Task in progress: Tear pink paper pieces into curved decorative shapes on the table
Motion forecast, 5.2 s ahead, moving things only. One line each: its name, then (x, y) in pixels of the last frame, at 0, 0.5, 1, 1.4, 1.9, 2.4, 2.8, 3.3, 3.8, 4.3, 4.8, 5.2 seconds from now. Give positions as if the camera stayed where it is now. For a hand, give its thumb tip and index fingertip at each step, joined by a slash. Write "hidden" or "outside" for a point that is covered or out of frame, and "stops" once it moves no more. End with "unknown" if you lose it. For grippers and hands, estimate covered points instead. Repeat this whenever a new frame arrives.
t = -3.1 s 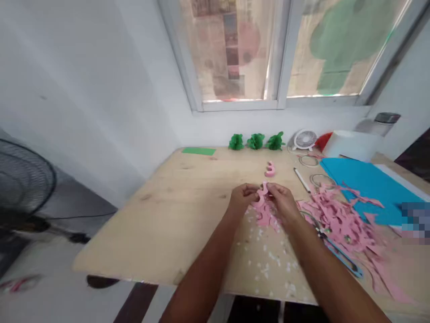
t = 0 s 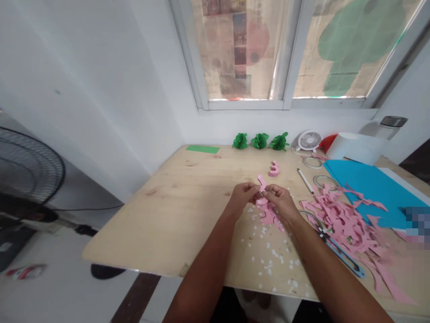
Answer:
curved pink paper cutout stack: (262, 189) (255, 184) (258, 182) (259, 183) (259, 183) (260, 184) (261, 183) (262, 183) (263, 186) (266, 190) (279, 187) (281, 186)
left hand: (261, 189)/(261, 192) (253, 182)/(253, 186) (256, 182)/(255, 183) (257, 183)/(256, 183) (258, 184)/(257, 185) (259, 184)/(257, 186) (259, 184)/(255, 184) (261, 188)/(258, 188) (260, 187)/(259, 189) (264, 192)/(261, 195) (261, 197)/(260, 193) (259, 206)/(261, 202)
right hand: (263, 192)/(264, 193) (264, 190)/(262, 186) (257, 196)/(263, 179) (258, 198)/(264, 178) (258, 196)/(265, 176) (259, 196)/(262, 179) (264, 193)/(266, 181) (268, 192)/(265, 189) (267, 189)/(265, 188) (268, 189)/(266, 191) (281, 183)/(279, 188) (283, 182)/(282, 190)

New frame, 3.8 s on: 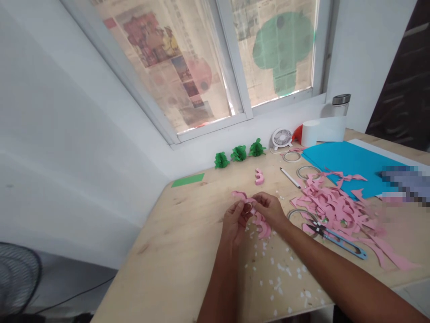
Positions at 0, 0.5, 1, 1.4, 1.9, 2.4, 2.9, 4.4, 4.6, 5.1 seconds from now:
curved pink paper cutout stack: (247, 200) (251, 203) (263, 195) (264, 193) (262, 195) (257, 202) (252, 213) (254, 208) (253, 206) (253, 204)
curved pink paper cutout: (263, 229) (263, 229) (263, 229) (263, 229) (261, 222) (249, 220) (249, 213) (253, 208) (252, 206) (251, 205)
left hand: (244, 204)/(245, 205) (249, 207)/(249, 210) (251, 211)/(250, 206) (253, 219)/(254, 214) (251, 213)/(249, 211) (241, 206)/(238, 202) (241, 203)/(239, 203) (249, 207)/(251, 210) stops
right hand: (252, 203)/(251, 201) (253, 202)/(252, 204) (264, 190)/(264, 196) (265, 189)/(267, 197) (260, 192)/(262, 197) (255, 198)/(256, 201) (248, 209)/(247, 211) (251, 202)/(252, 206) stops

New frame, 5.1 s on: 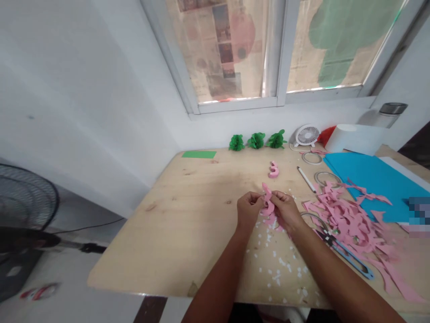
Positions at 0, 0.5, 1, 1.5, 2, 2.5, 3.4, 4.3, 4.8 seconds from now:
right hand: (268, 196)/(268, 198) (268, 196)/(268, 199) (268, 195)/(268, 197) (264, 197)/(265, 197) (267, 198)/(268, 197) (266, 198)/(268, 200) (266, 198)/(267, 198) (264, 199)/(263, 198) (267, 196)/(265, 189)

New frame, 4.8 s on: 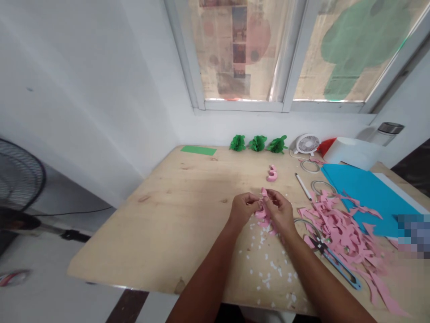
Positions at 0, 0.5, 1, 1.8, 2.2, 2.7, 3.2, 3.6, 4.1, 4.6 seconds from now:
curved pink paper cutout stack: (263, 202) (267, 200) (267, 200) (259, 196) (265, 196) (259, 193) (257, 194) stops
left hand: (263, 203)/(261, 205) (265, 206)/(264, 210) (265, 207)/(265, 210) (259, 198)/(256, 197) (263, 201)/(262, 199) (258, 196)/(256, 195) (256, 195)/(253, 196) (256, 195)/(252, 195) (256, 196)/(254, 196) (259, 198)/(255, 199)
right hand: (266, 198)/(264, 192) (267, 200)/(266, 192) (267, 200)/(264, 194) (262, 203)/(260, 193) (262, 203)/(259, 203) (262, 202)/(258, 195) (262, 200)/(261, 205) stops

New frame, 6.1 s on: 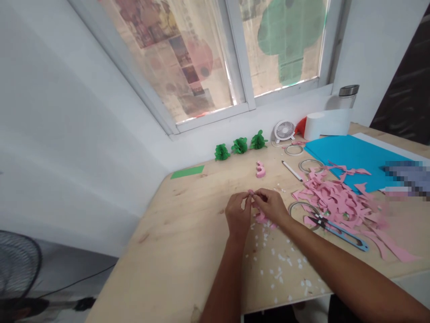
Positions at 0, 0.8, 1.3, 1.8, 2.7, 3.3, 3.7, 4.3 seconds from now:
curved pink paper cutout stack: (251, 195) (250, 196) (248, 199) (246, 203) (254, 204) stops
left hand: (251, 198)/(252, 195) (248, 198)/(250, 197) (246, 197)/(242, 194) (243, 201)/(240, 194) (249, 198)/(249, 195) stops
right hand: (252, 196)/(251, 201) (252, 199)/(250, 202) (251, 201)/(251, 207) (247, 205)/(247, 209) (251, 196)/(250, 202) stops

